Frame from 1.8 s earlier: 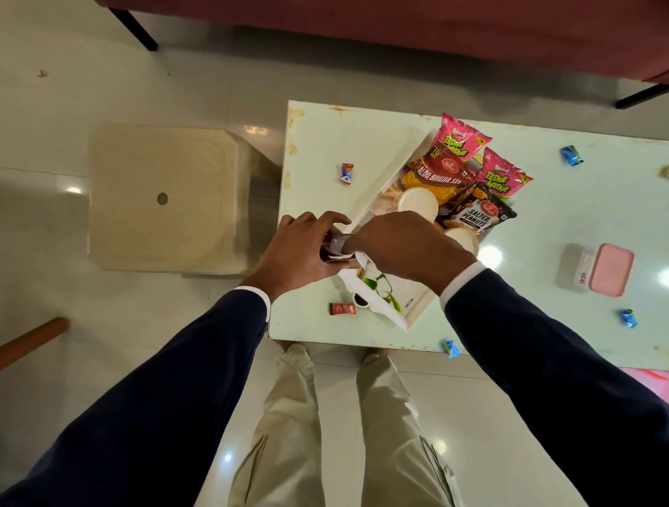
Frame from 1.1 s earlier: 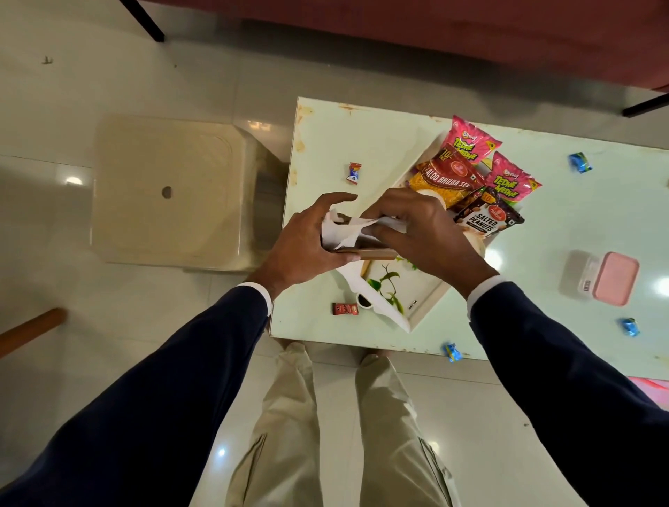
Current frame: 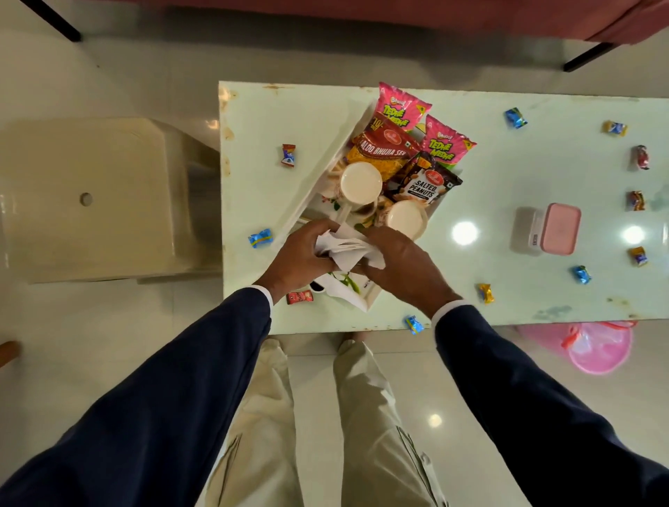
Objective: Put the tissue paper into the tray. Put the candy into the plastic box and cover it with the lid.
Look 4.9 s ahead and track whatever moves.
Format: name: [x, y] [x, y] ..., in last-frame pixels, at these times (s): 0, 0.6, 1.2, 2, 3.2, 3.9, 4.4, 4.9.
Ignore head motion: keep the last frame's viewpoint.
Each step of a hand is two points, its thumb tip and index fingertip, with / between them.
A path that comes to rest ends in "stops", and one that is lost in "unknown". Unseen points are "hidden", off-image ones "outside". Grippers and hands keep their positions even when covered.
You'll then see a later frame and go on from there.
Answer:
white tissue paper: [348, 248] [347, 253] [343, 252] [341, 257] [341, 257] [340, 256] [360, 202] [353, 200]
brown wooden tissue holder: [355, 268] [336, 262] [341, 240] [342, 239] [342, 239] [349, 244] [373, 208] [368, 208]
white serving tray with snacks and mugs: [374, 207] [374, 207] [374, 207] [374, 207] [369, 205] [374, 207] [411, 200] [408, 200]
left hand: [343, 263]/[342, 232] [324, 248]/[335, 242] [315, 248]/[323, 227] [287, 262]/[294, 233] [313, 280]/[289, 273] [319, 278]/[321, 270] [329, 202]/[335, 190] [326, 198]/[312, 178]
right hand: [354, 269]/[361, 236] [353, 267]/[359, 245] [347, 270]/[360, 242] [379, 234]/[376, 230] [468, 163]/[482, 144] [463, 177]/[457, 168] [499, 256]/[493, 235] [489, 258]/[491, 236]

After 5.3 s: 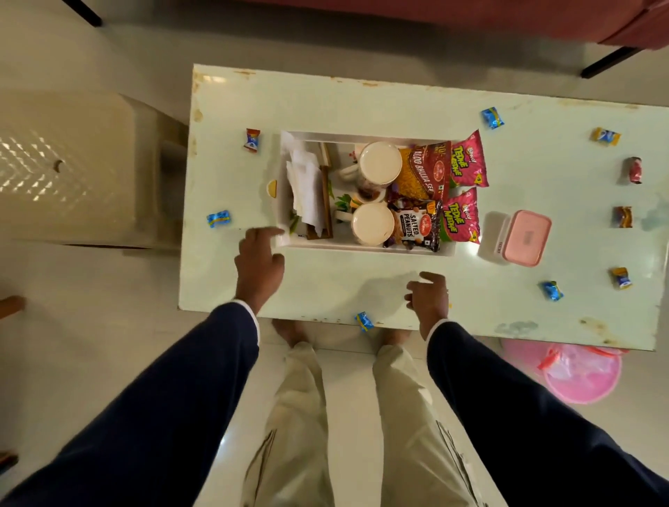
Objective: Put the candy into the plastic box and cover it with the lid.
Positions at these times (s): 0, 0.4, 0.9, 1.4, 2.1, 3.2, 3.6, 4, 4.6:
clear plastic box: [506, 235] [506, 235] [506, 235] [504, 245] [535, 260] [556, 219] stops
pink plastic lid: [527, 237] [527, 237] [527, 237] [541, 248] [594, 270] [601, 246] [589, 253] stops
left hand: [271, 262]/[281, 235] [351, 284]/[373, 278] [483, 249]/[503, 236] [537, 217]/[530, 209] [576, 233]/[564, 242] [554, 223]/[547, 205] [545, 246]/[544, 220] [422, 248]/[424, 219] [212, 251]/[209, 222]
right hand: [414, 287]/[420, 276] [435, 292]/[428, 281] [499, 248]/[558, 235] [550, 265]/[557, 234] [622, 283]/[579, 285] [585, 238]/[584, 226] [598, 250]/[607, 232] [461, 237]/[455, 228] [241, 268]/[240, 250]

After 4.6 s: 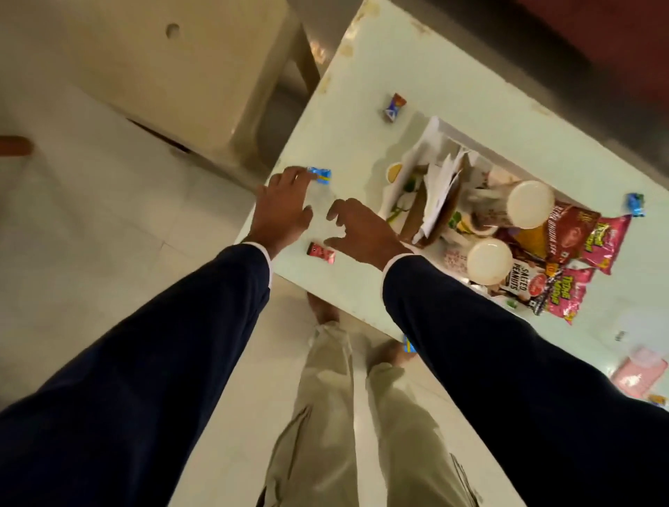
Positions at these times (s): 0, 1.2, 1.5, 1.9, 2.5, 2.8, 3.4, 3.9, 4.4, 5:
blue wrapped candy: [320, 175] [479, 186] [660, 266] [638, 329] [631, 332] stops
red wrapped candy: [321, 252] [545, 216] [609, 286] [666, 348] [643, 344] [631, 342] stops
brown and blue wrapped candy: [394, 107] [394, 107] [394, 107] [394, 107] [394, 107] [394, 107] [396, 118] [545, 116] [667, 253] [665, 341]
blue wrapped candy: [636, 204] [636, 204] [636, 204] [636, 204] [636, 204] [636, 204] [636, 204] [636, 204] [659, 237] [644, 325]
left hand: [304, 210]/[313, 178] [474, 177]/[487, 189] outside [651, 347]/[645, 336] [642, 271]/[659, 268] [512, 141]/[530, 124] [394, 124]/[396, 116] [550, 126]/[557, 114] outside outside
right hand: [327, 242]/[331, 222] [557, 200]/[538, 193] outside outside outside [604, 187]/[596, 174] [531, 159]/[520, 149] [656, 212]/[664, 201] outside outside

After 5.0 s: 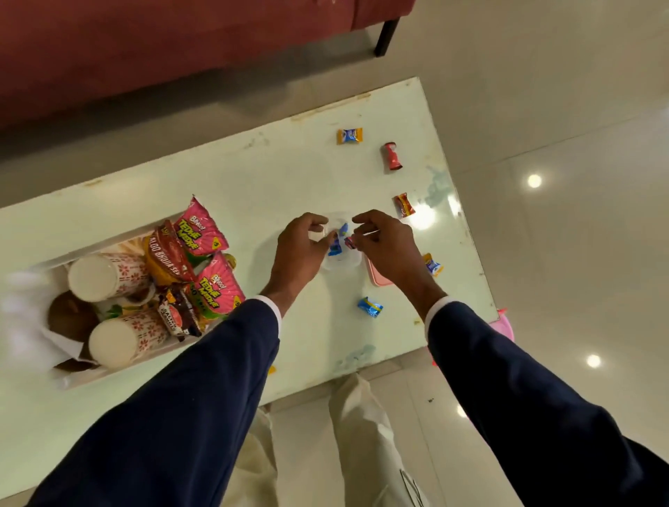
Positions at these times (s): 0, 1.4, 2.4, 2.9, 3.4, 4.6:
blue wrapped candy: hidden hidden [229, 393] [329, 251] [332, 252] hidden
gold wrapped candy: [272, 370] [272, 370] [280, 347] [347, 252] [348, 245] hidden
blue wrapped candy: [370, 306] [370, 306] [370, 306] [370, 306] [374, 310] [337, 242]
left hand: [331, 238]/[326, 227] [188, 403]/[192, 386] [220, 391]/[217, 393] [321, 261]/[319, 251] [363, 326]/[372, 300] [337, 240]/[321, 225]
right hand: [358, 239]/[357, 226] [289, 333]/[290, 334] [274, 351]/[269, 349] [352, 255]/[350, 246] [444, 293]/[442, 274] [369, 238]/[365, 223]

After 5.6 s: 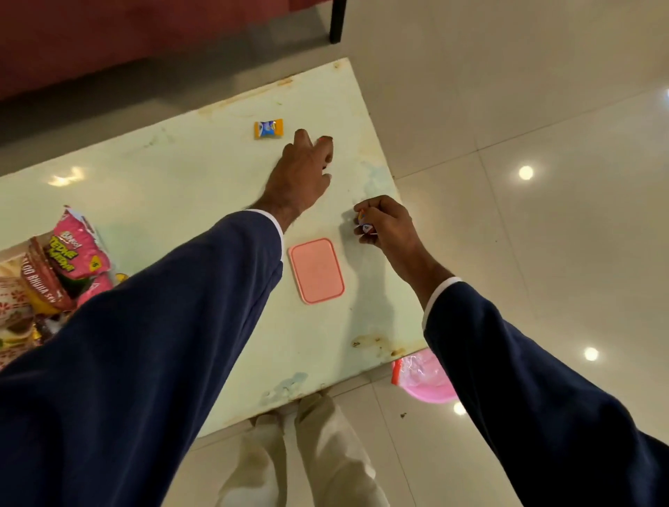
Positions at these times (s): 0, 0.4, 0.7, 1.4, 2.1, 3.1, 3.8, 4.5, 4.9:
clear plastic box: [254, 253] [254, 253] [254, 253] [253, 253] [251, 255] [232, 271] [247, 257] stops
pink plastic lid: [317, 271] [317, 271] [317, 271] [317, 271] [317, 271] [250, 261] [248, 250] stops
brown and gold wrapped candy: [365, 226] [306, 224] [259, 246] [252, 253] [252, 253] hidden hidden hidden hidden
red wrapped candy: [326, 159] [253, 196] [235, 249] [251, 263] [251, 263] hidden hidden hidden hidden
yellow and blue wrapped candy: [269, 129] [269, 129] [269, 129] [265, 132] [239, 239] hidden hidden hidden hidden
left hand: [325, 175]/[324, 159] [246, 207]/[237, 204] [232, 254]/[216, 241] [227, 252]/[224, 217] [243, 276]/[213, 226] [227, 254]/[222, 225] [228, 272]/[214, 240] [232, 268]/[222, 234] [232, 268]/[219, 216]
right hand: [364, 218]/[355, 213] [302, 231]/[305, 220] [252, 256]/[263, 244] [270, 146]/[257, 122] [262, 245]/[267, 231] [253, 257]/[243, 254] [254, 248]/[269, 228] [267, 246]/[273, 243] [265, 250]/[256, 215]

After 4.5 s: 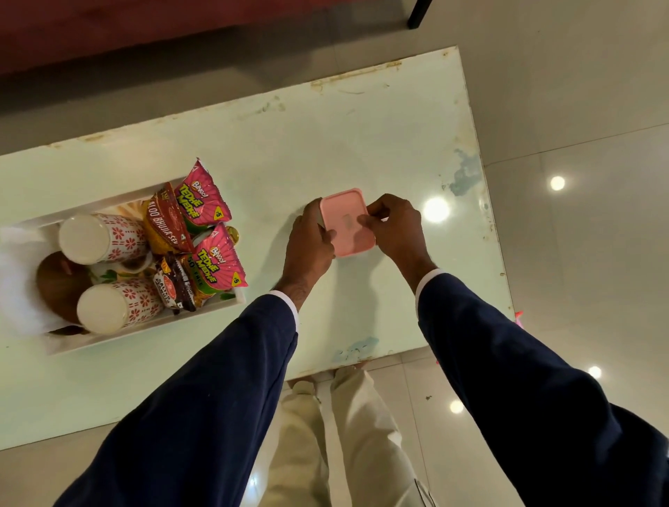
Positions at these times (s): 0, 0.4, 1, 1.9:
clear plastic box: [344, 227] [347, 226] [347, 225] [267, 236]
pink plastic lid: [347, 223] [348, 223] [349, 222] [274, 228]
left hand: [329, 234]/[322, 202] [331, 233]/[329, 184] [350, 250]/[329, 180] [245, 265]/[240, 234]
right hand: [365, 217]/[370, 215] [366, 221]/[363, 187] [356, 241]/[359, 180] [284, 243]/[289, 215]

